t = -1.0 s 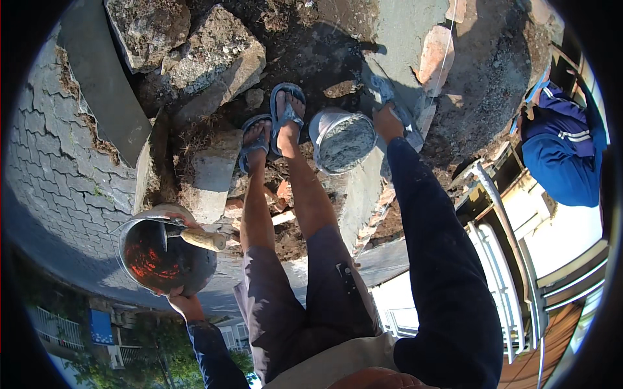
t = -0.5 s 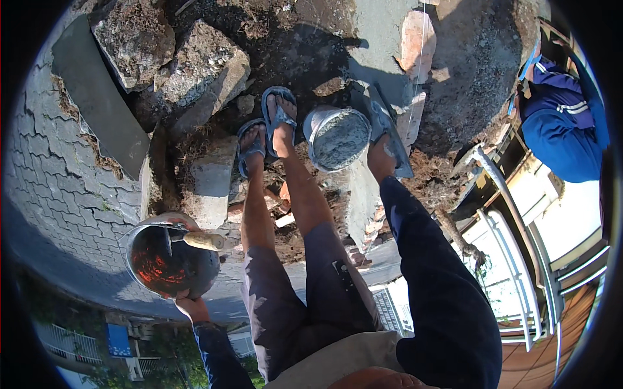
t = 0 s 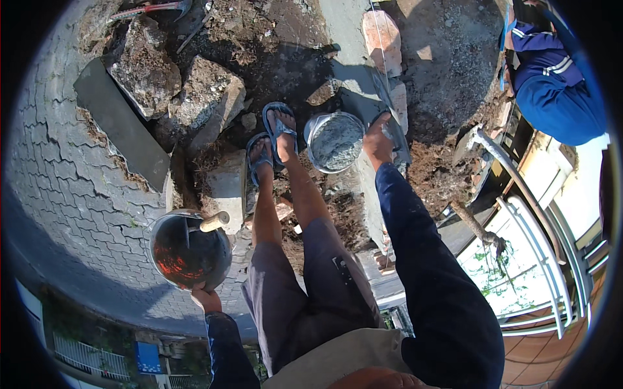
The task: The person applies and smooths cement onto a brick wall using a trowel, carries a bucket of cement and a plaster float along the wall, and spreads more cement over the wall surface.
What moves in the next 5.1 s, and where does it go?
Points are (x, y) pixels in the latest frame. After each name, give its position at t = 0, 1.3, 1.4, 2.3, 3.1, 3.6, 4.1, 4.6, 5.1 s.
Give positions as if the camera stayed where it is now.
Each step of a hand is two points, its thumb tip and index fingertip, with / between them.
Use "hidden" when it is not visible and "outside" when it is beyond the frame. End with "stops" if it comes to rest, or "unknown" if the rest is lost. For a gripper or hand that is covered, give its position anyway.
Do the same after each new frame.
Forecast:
grey cement bucket with a trowel inside: (191, 251) (187, 263) (187, 271) (219, 250) (283, 265) (343, 248) (381, 259) (388, 273) (378, 287)
rectangular plaster float: (389, 123) (347, 241) (351, 268) (343, 315) (305, 330) (277, 333) (288, 330) (314, 336) (314, 335)
left hand: (202, 281)/(199, 272) (194, 299)/(191, 296) (199, 304)/(195, 301) (190, 284)/(187, 271) (242, 295)/(244, 285) (300, 282)/(301, 258) (363, 277)/(364, 270) (377, 283)/(382, 276) (365, 298)/(367, 292)
right hand: (369, 137)/(379, 119) (333, 267)/(346, 243) (340, 286)/(356, 267) (336, 305)/(330, 306) (303, 326)/(297, 331) (277, 330)/(272, 335) (289, 328)/(285, 331) (317, 337)/(311, 336) (316, 335)/(313, 336)

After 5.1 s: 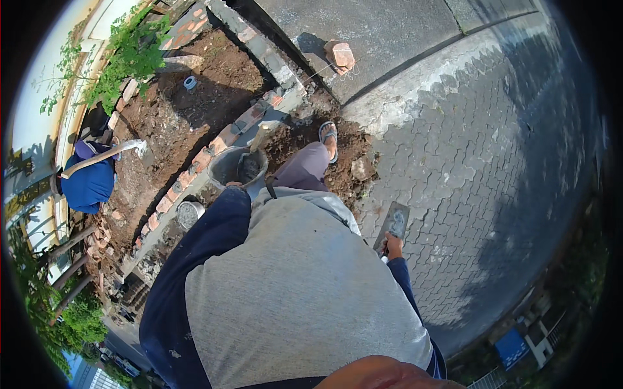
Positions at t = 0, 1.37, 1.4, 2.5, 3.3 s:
grey cement bucket with a trowel inside: (238, 170) (393, 159) (398, 173) (329, 162) (340, 175)
rectangular plaster float: (392, 231) (420, 21) (414, 34) (343, 152) (348, 176)
left hand: (244, 193)/(242, 187) (416, 155)/(413, 161) (422, 163)/(420, 169) (349, 168)/(352, 166) (360, 182)/(361, 180)
right hand: (386, 230)/(387, 235) (427, 25)/(425, 24) (423, 35)/(420, 32) (356, 149)/(345, 146) (352, 167)/(343, 173)

